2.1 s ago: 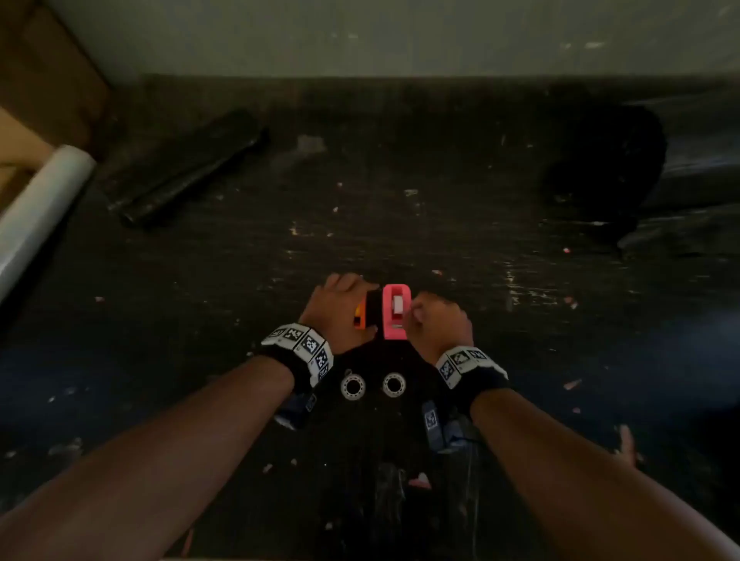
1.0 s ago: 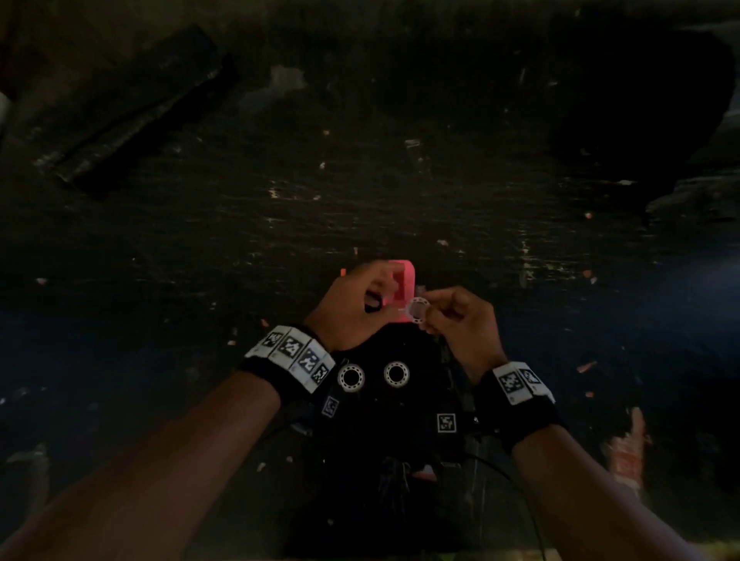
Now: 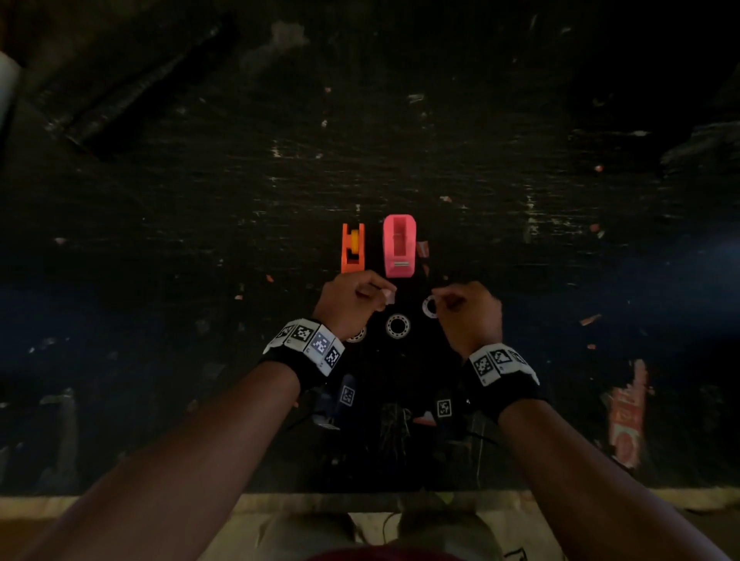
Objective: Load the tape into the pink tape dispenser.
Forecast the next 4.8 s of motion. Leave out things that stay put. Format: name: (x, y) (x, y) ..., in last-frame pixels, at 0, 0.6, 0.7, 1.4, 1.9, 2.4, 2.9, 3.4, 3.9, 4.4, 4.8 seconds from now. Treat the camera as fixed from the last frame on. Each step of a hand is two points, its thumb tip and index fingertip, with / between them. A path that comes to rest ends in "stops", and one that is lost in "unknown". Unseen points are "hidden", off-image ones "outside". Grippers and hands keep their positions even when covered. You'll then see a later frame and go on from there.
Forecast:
clear tape roll with white core: (398, 326) (397, 325) (398, 326) (402, 317) (400, 314) (398, 316) (403, 284) (400, 232) stops
small translucent tape spindle: (388, 296) (379, 298) (379, 304) (389, 316) (394, 314) (398, 316) (403, 284) hidden hidden hidden hidden
left hand: (385, 294)/(392, 291) (370, 295)/(377, 292) (370, 301)/(373, 296) (384, 319)/(390, 304) (388, 318)/(389, 298) (389, 322)/(387, 304) (396, 289)/(395, 265) (394, 277)/(394, 214) stops
right hand: (437, 299)/(430, 294) (395, 341)/(397, 313) (396, 342)/(399, 318) (411, 329)/(411, 301) (414, 323)/(409, 300) (406, 320)/(407, 301) (409, 285)/(413, 267) (400, 225)/(404, 225) (394, 224)/(398, 228) (402, 251)/(400, 229) (404, 237)/(405, 238)

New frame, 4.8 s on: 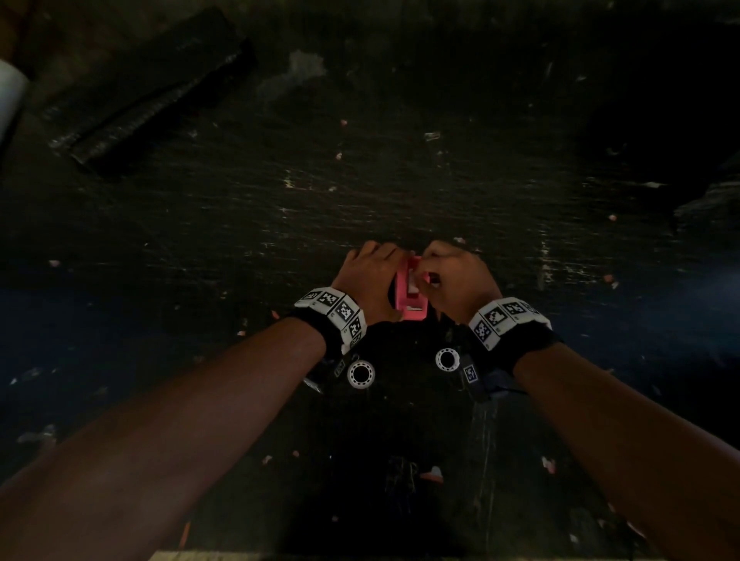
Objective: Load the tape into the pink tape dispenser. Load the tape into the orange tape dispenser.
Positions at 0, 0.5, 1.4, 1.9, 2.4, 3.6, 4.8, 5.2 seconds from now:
orange tape dispenser body: (366, 294) (366, 294) (366, 294) (366, 294) (378, 296) (397, 344) (409, 361) (419, 369)
orange tape dispenser side plate: (356, 292) (356, 292) (356, 292) (356, 292) (363, 296) (292, 361) (282, 415) (282, 415)
yellow tape roll: (367, 282) (367, 282) (367, 282) (367, 282) (377, 282) (397, 328) (325, 399) (323, 402)
left hand: (405, 318)/(405, 256) (414, 318)/(410, 261) (412, 321)/(413, 261) (358, 341)/(363, 257) (365, 339)/(373, 257) (304, 364)/(305, 316) (358, 406)/(333, 376) (381, 374)/(350, 365)
right hand: (419, 282)/(419, 282) (418, 300)/(419, 295) (419, 319)/(428, 311) (416, 316)/(421, 304) (389, 317)/(400, 267) (400, 364)/(401, 305) (411, 380)/(411, 320) (423, 389)/(425, 328)

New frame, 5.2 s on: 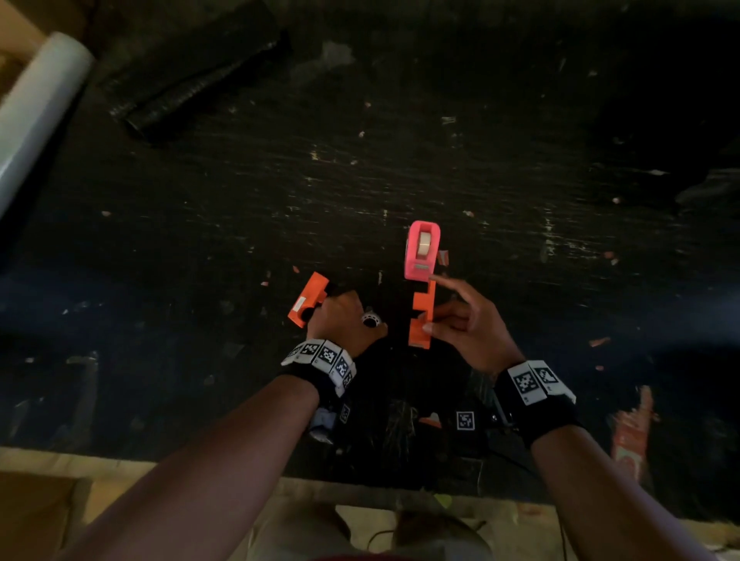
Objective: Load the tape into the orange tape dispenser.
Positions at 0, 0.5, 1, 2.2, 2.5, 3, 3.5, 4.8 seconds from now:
clear tape roll with white core: (370, 320) (381, 302) (386, 299) (388, 294) (389, 294) (386, 284) (383, 277) (382, 236)
orange tape dispenser body: (423, 316) (401, 318) (386, 315) (386, 313) (387, 311) (383, 300) (380, 290) (380, 247)
orange tape dispenser side plate: (309, 300) (309, 300) hidden (354, 310) (354, 306) (360, 293) (365, 278) (370, 235)
left hand: (388, 323)/(361, 315) (374, 327)/(374, 290) (357, 307)/(366, 261) (361, 328)/(368, 267) (361, 321)/(368, 262) (366, 311)/(371, 255) (365, 302)/(376, 248) (368, 278)/(380, 215)
right hand: (425, 332)/(430, 278) (404, 335)/(405, 276) (391, 333)/(392, 275) (390, 329)/(393, 269) (392, 329)/(395, 269) (388, 319)/(394, 261) (386, 308)/(392, 252) (382, 245)/(384, 226)

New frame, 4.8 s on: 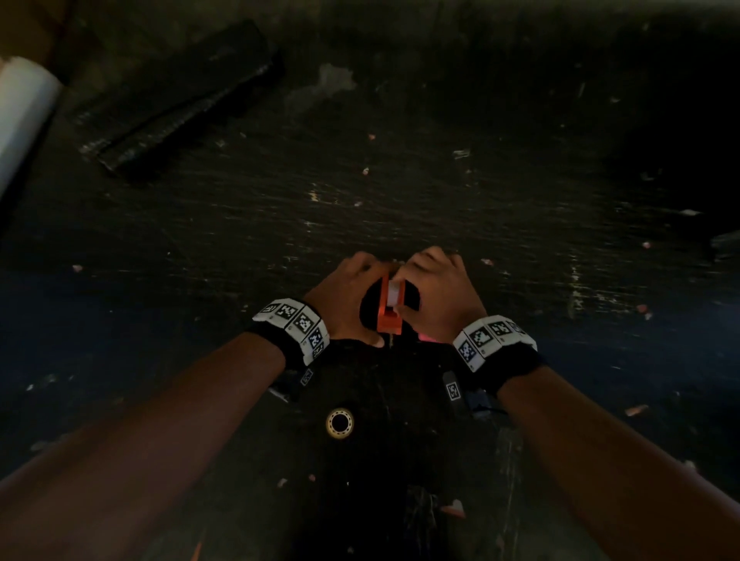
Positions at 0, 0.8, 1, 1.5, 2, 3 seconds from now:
left hand: (379, 345)/(391, 269) (382, 342)/(391, 279) (382, 341)/(394, 274) (382, 342)/(399, 273) (380, 342)/(398, 273) (357, 454)/(355, 409)
right hand: (396, 309)/(397, 285) (394, 291)/(396, 292) (395, 304)/(395, 304) (393, 341)/(388, 341) (393, 366)/(395, 364) (460, 414)/(467, 379)

